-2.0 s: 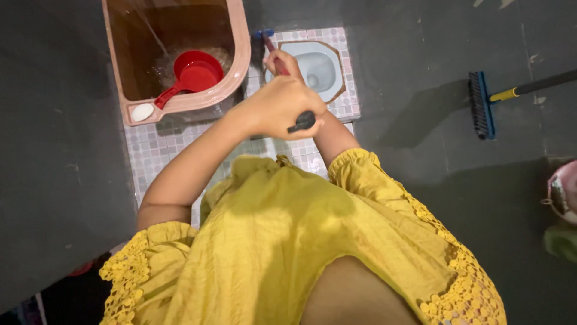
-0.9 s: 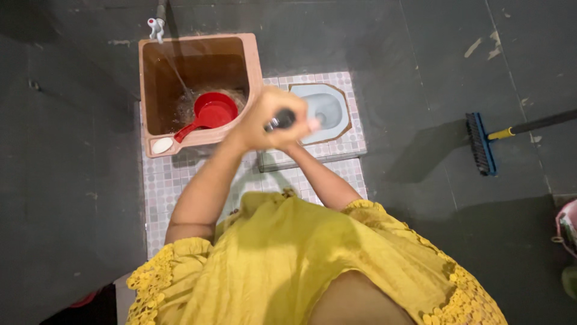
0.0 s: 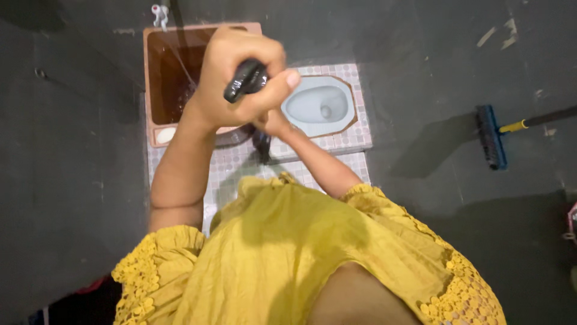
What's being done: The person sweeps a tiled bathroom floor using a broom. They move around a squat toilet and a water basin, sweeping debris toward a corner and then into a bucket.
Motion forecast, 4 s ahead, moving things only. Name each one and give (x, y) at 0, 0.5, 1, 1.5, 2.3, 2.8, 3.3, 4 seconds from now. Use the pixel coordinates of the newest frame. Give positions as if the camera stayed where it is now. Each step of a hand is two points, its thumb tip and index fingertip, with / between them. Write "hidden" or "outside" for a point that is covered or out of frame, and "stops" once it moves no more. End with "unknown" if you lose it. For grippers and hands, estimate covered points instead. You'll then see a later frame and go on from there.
red-handled broom with black bristles: (258, 108) (303, 97) (312, 111) (285, 106) (290, 112) (357, 120) (323, 112) (337, 93)
left hand: (292, 76)/(264, 87) (333, 105)/(313, 102) (330, 120)/(315, 116) (311, 71)/(301, 73) (334, 79)/(332, 78) (378, 102)/(362, 101) (391, 94)/(377, 97) (372, 91)/(355, 93)
right hand: (249, 108)/(251, 108) (276, 99)/(276, 101) (286, 96)/(286, 97) (274, 118)/(277, 116) (279, 116)/(287, 121) (349, 125)/(350, 125) (308, 108)/(311, 105) (328, 92)/(327, 84)

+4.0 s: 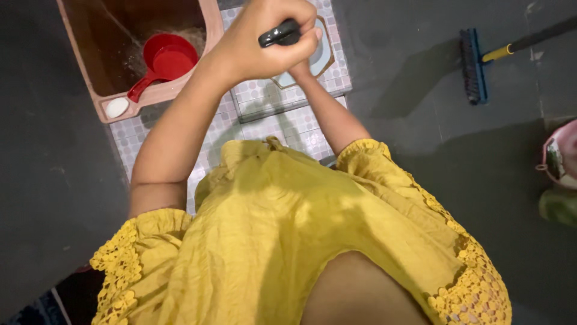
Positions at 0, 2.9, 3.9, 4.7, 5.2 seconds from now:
red-handled broom with black bristles: (287, 38) (260, 57) (279, 59) (192, 196) (318, 176)
right hand: (283, 35)/(280, 25) (249, 53)/(250, 49) (286, 63)/(290, 66) (174, 185)/(176, 179) (312, 161)/(320, 159)

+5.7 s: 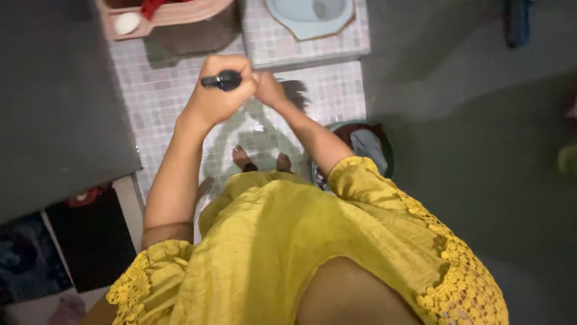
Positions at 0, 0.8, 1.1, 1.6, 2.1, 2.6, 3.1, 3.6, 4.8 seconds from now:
red-handled broom with black bristles: (252, 83) (261, 105) (320, 101) (216, 82) (124, 107) (65, 58) (8, 35) (13, 94) (14, 238)
left hand: (254, 82)/(245, 89) (291, 104)/(278, 106) (313, 96)/(305, 98) (185, 74)/(178, 82) (117, 101)/(103, 107) outside outside outside outside
right hand: (245, 82)/(247, 82) (257, 99)/(257, 96) (317, 103)/(322, 101) (223, 86)/(229, 89) (136, 108)/(132, 106) (115, 72)/(122, 74) (49, 50)/(55, 53) (66, 112)/(71, 112) (52, 224)/(58, 229)

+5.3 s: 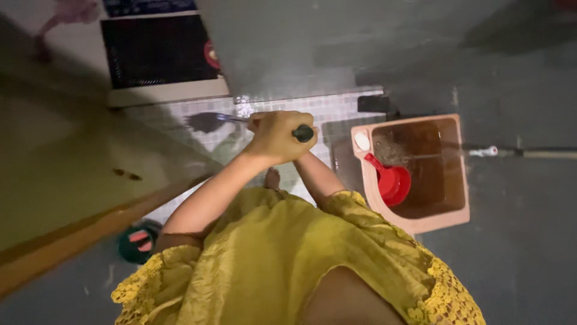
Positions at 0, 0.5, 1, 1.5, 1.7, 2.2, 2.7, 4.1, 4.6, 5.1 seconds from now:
red-handled broom with black bristles: (255, 123) (327, 142) (257, 210) (265, 298) (281, 273) (258, 315) outside outside outside outside
left hand: (315, 135)/(305, 135) (319, 155)/(315, 155) (277, 260)/(270, 263) outside outside outside outside outside outside outside
right hand: (256, 126)/(251, 123) (323, 137)/(328, 135) (247, 191)/(251, 190) (256, 276)/(259, 269) (278, 246)/(284, 244) (255, 280)/(258, 277) (183, 304)/(193, 296) outside (230, 320)/(233, 316) outside

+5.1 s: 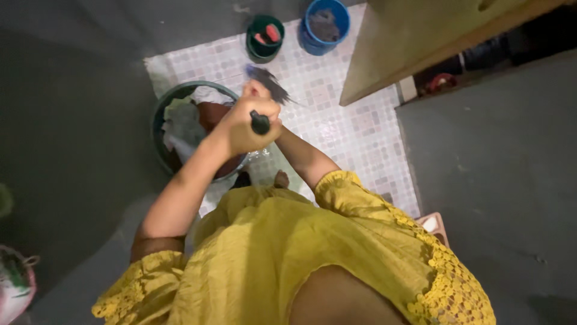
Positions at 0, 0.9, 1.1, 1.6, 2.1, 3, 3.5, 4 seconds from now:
red-handled broom with black bristles: (257, 97) (353, 116) (386, 160) (387, 182) (334, 177) (433, 206) (460, 155) (446, 140)
left hand: (278, 121)/(262, 123) (393, 132)/(375, 129) (413, 179)/(401, 175) (407, 196)/(388, 188) (388, 247)/(370, 233) (462, 215)/(454, 210) (507, 199)/(498, 192) (491, 158)/(491, 143)
right hand: (238, 94)/(243, 95) (326, 114)/(337, 106) (369, 151)/(376, 151) (371, 169)/(370, 168) (315, 162)/(314, 159) (410, 196)/(412, 199) (432, 162)/(432, 157) (420, 142)/(421, 146)

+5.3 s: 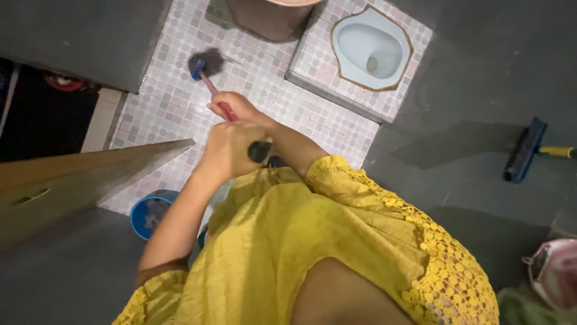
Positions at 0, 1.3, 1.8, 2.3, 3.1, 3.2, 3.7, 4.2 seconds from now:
red-handled broom with black bristles: (227, 110) outside outside (237, 65) (196, 114) (204, 128) (254, 135) (311, 146)
left hand: (266, 144)/(264, 138) outside outside (236, 52)/(223, 60) (170, 129)/(159, 128) (190, 157)/(172, 148) (279, 165)/(272, 159) (298, 139)/(291, 141)
right hand: (213, 104)/(224, 111) (183, 8)/(185, 4) (190, 24)/(194, 25) (244, 71)/(248, 71) (207, 107)/(209, 110) (192, 111)/(192, 114) (244, 124)/(246, 117) (307, 144)/(315, 147)

